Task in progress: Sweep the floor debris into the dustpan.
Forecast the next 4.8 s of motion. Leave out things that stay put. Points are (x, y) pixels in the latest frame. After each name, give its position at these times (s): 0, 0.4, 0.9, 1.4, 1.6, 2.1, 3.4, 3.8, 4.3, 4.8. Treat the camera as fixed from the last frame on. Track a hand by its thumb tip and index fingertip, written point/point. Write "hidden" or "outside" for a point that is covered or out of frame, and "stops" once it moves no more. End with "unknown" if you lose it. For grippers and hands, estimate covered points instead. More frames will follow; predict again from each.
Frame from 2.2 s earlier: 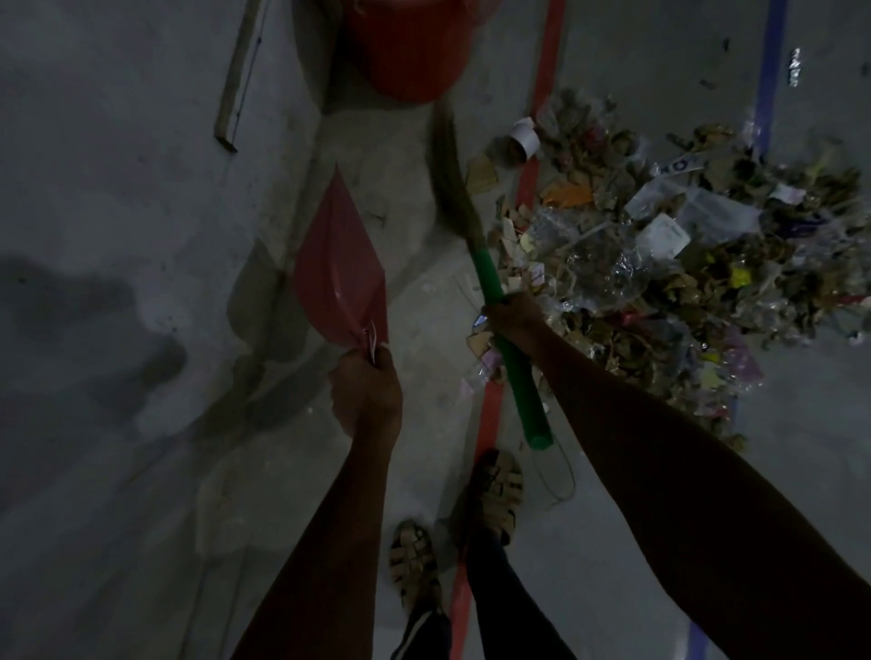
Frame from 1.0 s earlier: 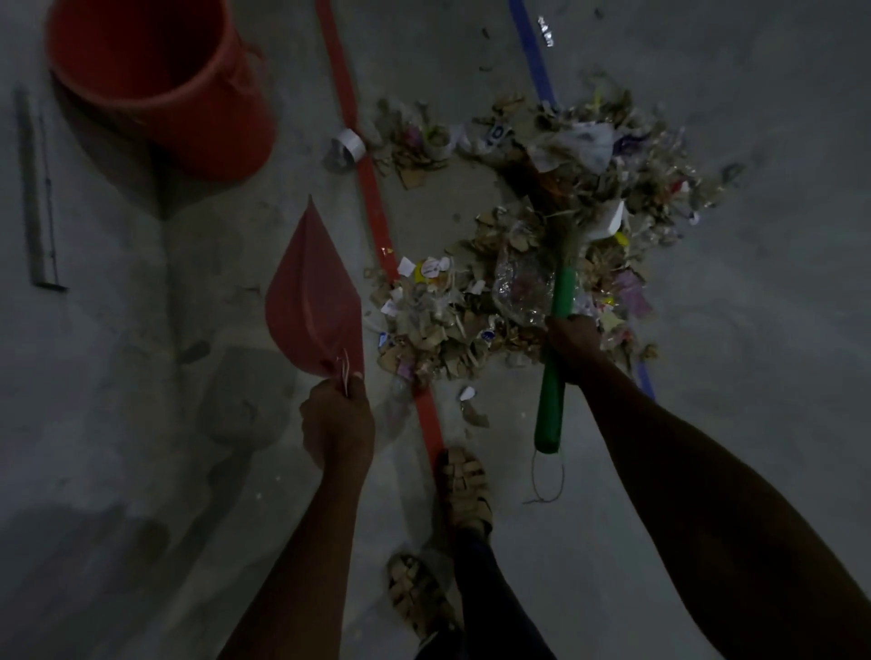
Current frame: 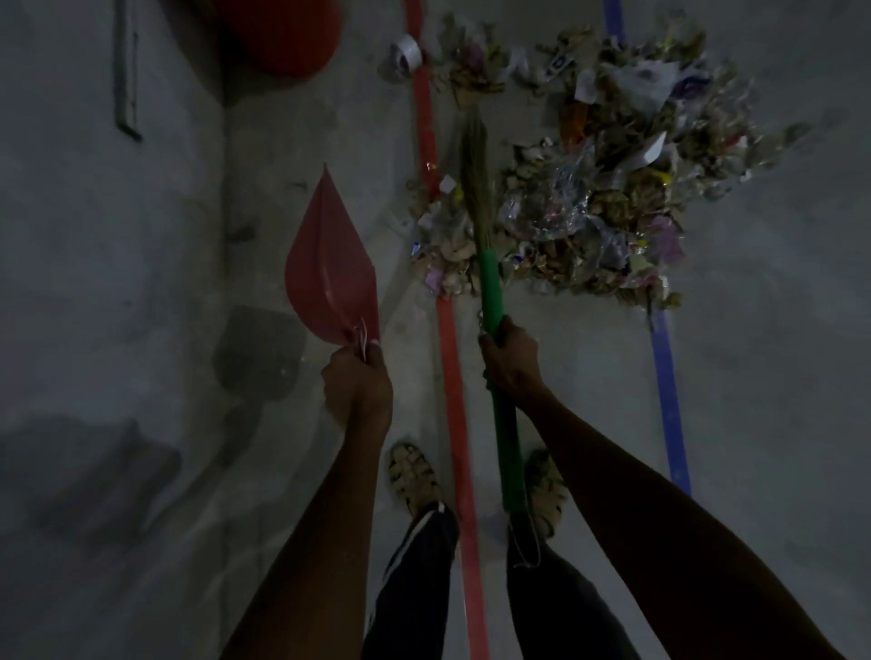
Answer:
pink plastic dustpan: (333, 269) (359, 336) (419, 319) (460, 306) (452, 321) (415, 379) (417, 317) (333, 233) (300, 79) (273, 6)
grass broom with green handle: (491, 299) (471, 339) (625, 304) (640, 349) (620, 376) (522, 383) (583, 313) (509, 206) (446, 79) (382, 35)
pile of cardboard, paper and plastic scraps: (619, 177) (619, 177) (665, 170) (695, 179) (617, 167) stops
left hand: (370, 340)/(361, 355) (409, 398)/(407, 416) (461, 385)/(453, 402) (496, 377)/(484, 393) (493, 395)/(481, 412) (466, 442)/(467, 462) (462, 388)/(456, 408) (379, 305)/(374, 328) (326, 147)/(321, 168) (289, 84)/(288, 107)
right hand: (483, 335)/(493, 335) (492, 377)/(492, 368) (630, 339)/(633, 336) (648, 384)/(654, 360) (628, 413)/(636, 383) (542, 421)/(541, 401) (584, 345)/(582, 337) (508, 251)/(509, 253) (439, 105)/(445, 116) (375, 48)/(382, 65)

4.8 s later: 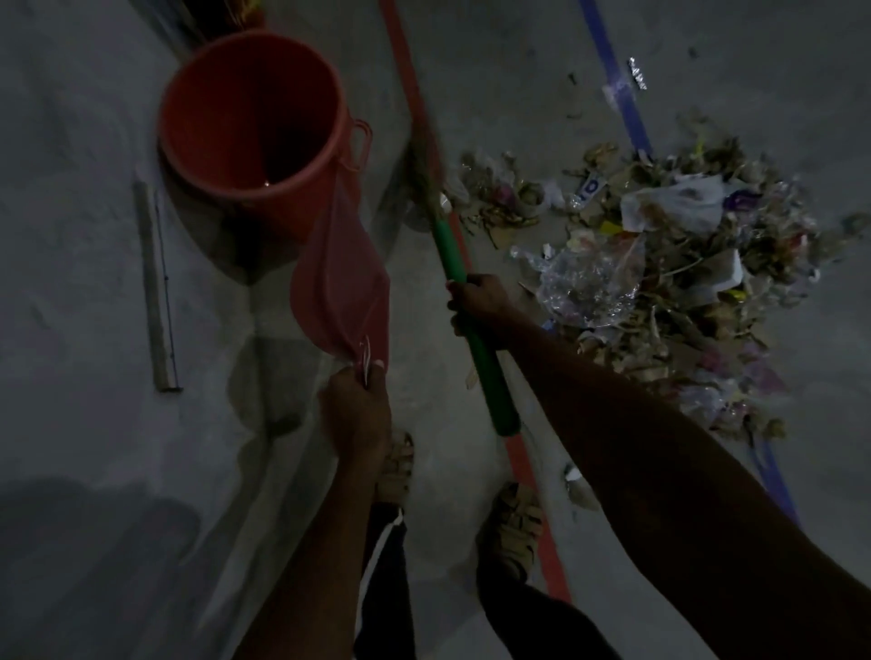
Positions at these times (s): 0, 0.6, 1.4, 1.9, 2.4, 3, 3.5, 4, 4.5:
pink plastic dustpan: (342, 283) (314, 254) (306, 255) (346, 252) (369, 256) (364, 274) (401, 313) (435, 389) (466, 549)
grass broom with green handle: (455, 269) (456, 257) (448, 262) (534, 282) (505, 325) (465, 318) (555, 356) (601, 440) (585, 563)
left hand: (371, 365)/(369, 384) (333, 328)/(328, 347) (324, 329)/(318, 349) (356, 329)/(347, 344) (376, 334)/(370, 348) (377, 357)/(373, 372) (428, 398)/(420, 413) (461, 482)/(451, 492) (501, 659)/outside
right hand: (452, 288)/(456, 296) (437, 275)/(445, 279) (429, 293)/(435, 299) (503, 301)/(502, 307) (492, 348)/(491, 352) (460, 351)/(468, 353) (552, 407)/(559, 404) (599, 486)/(609, 466) (609, 624)/(609, 598)

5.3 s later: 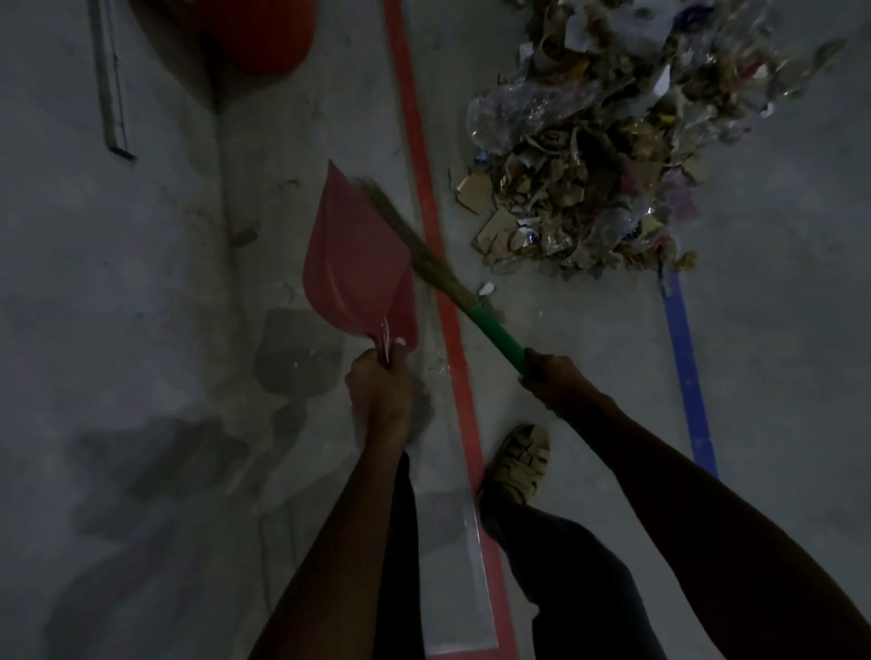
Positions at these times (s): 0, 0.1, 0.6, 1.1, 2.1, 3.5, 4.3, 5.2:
pink plastic dustpan: (358, 263) (370, 266) (396, 214) (380, 145) (508, 31) outside outside outside
grass broom with green handle: (501, 337) (519, 334) (544, 233) (545, 215) (518, 272) (479, 137) outside outside
left hand: (394, 336)/(401, 361) (407, 340)/(411, 372) (427, 298)/(426, 327) (370, 238)/(345, 259) (404, 72)/(390, 89) outside outside outside
right hand: (523, 375)/(528, 348) (539, 375)/(543, 350) (562, 310)/(579, 280) (508, 282)/(550, 269) (473, 267)/(465, 268) (433, 123)/(439, 136) outside outside

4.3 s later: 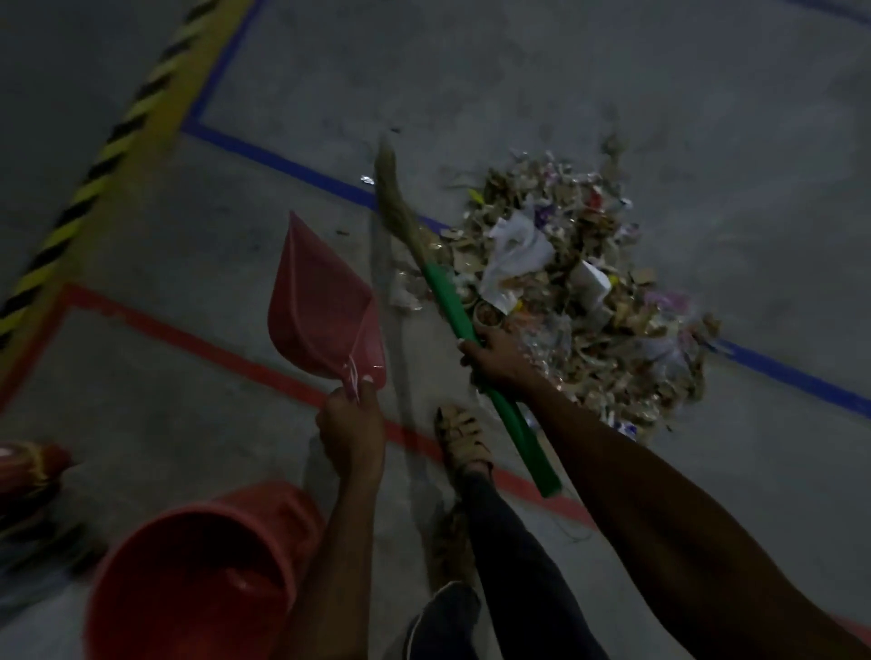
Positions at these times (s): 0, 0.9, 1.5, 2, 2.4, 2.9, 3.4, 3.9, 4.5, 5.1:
pink plastic dustpan: (327, 309) (266, 316) (254, 359) (266, 404) (299, 431) (325, 467) (334, 505) (354, 518) (332, 498) (193, 370)
grass broom with green handle: (455, 313) (414, 282) (422, 335) (430, 407) (481, 423) (460, 478) (522, 501) (518, 527) (456, 505) (382, 361)
left hand: (363, 377)/(358, 395) (316, 371)/(319, 387) (303, 418)/(309, 437) (311, 474)/(320, 493) (344, 502)/(347, 513) (378, 537)/(384, 551) (385, 577)/(387, 586) (402, 591)/(388, 594) (374, 569)/(378, 578) (253, 444)/(263, 467)
right hand: (463, 340)/(464, 337) (413, 316)/(413, 314) (422, 366)/(423, 372) (433, 440)/(436, 435) (483, 455)/(485, 455) (475, 516)/(476, 499) (538, 546)/(538, 519) (538, 575)/(538, 549) (485, 557)/(480, 518) (397, 407)/(400, 392)

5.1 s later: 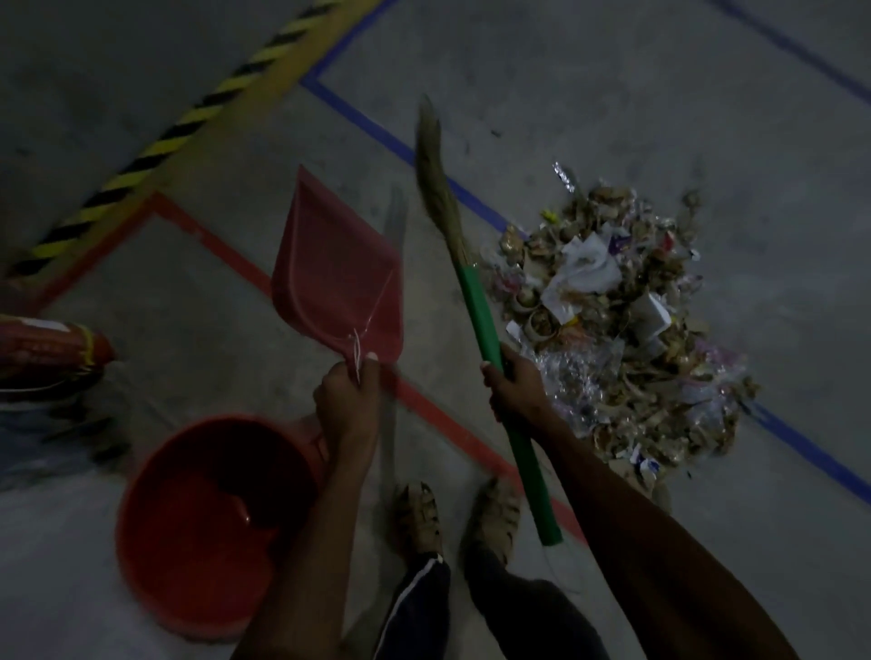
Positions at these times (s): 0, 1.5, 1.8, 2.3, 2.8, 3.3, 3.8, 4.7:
pink plastic dustpan: (339, 272) (383, 58) (389, 64) (414, 165) (504, 304) (653, 475) (778, 600) (793, 605)
grass broom with green handle: (482, 320) (502, 159) (488, 140) (540, 242) (614, 303) (773, 478) outside outside
left hand: (371, 353)/(371, 378) (392, 110)/(379, 120) (396, 120)/(379, 125) (427, 224)/(409, 235) (510, 368)/(478, 364) (667, 551)/(639, 556) outside (790, 658)/(773, 659)
right hand: (487, 364)/(489, 353) (489, 172)/(492, 182) (477, 168)/(486, 175) (531, 265)/(539, 271) (610, 378)/(630, 341) (776, 540)/(792, 496) outside outside

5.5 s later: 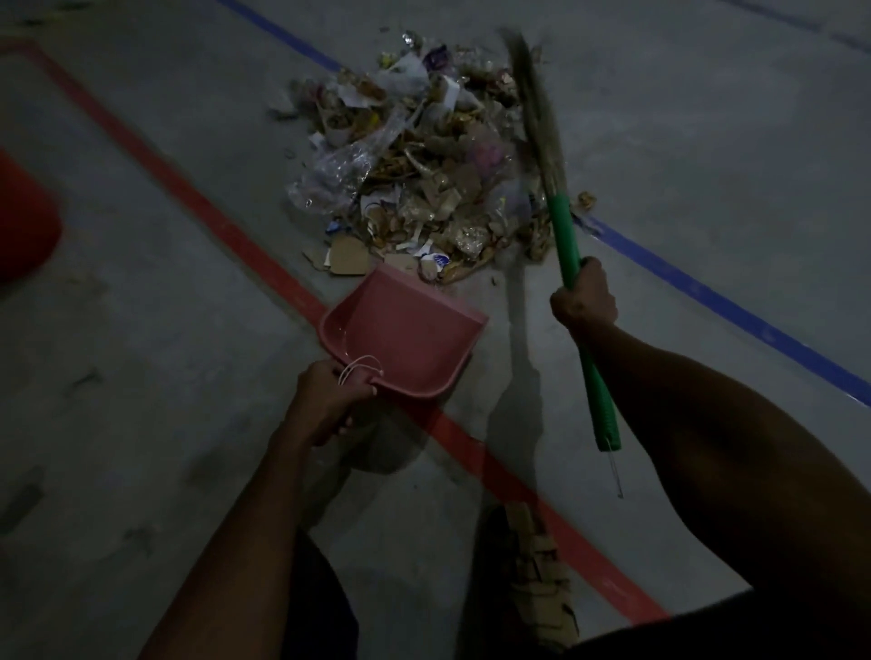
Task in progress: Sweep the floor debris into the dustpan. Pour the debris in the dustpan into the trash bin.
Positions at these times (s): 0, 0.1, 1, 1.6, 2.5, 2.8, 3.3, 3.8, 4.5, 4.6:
pink plastic dustpan: (403, 332) (394, 343) (375, 358) (388, 330) (412, 290) (407, 288) (416, 289) (425, 279) (405, 137) (389, 103)
grass broom with green handle: (565, 242) (571, 253) (538, 287) (528, 312) (518, 304) (504, 312) (508, 303) (507, 299) (512, 160) (509, 125)
pile of cardboard, paper and plastic scraps: (425, 156) (424, 166) (417, 179) (408, 176) (407, 181) (399, 185) (395, 193) (399, 187) (401, 89) (390, 60)
left hand: (373, 392)/(360, 386) (363, 402)/(350, 394) (342, 398)/(320, 389) (347, 357)/(325, 356) (372, 309)/(352, 303) (375, 307)/(353, 299) (406, 328)/(378, 311) (428, 317)/(401, 320) (417, 193)/(394, 207) (406, 163)/(379, 182)
right hand: (566, 296)/(581, 276) (563, 309)/(583, 290) (526, 341)/(548, 323) (534, 371)/(547, 346) (538, 371)/(543, 343) (531, 386)/(536, 357) (540, 380)/(541, 346) (547, 375)/(545, 340) (569, 274)/(567, 225) (577, 249)/(572, 196)

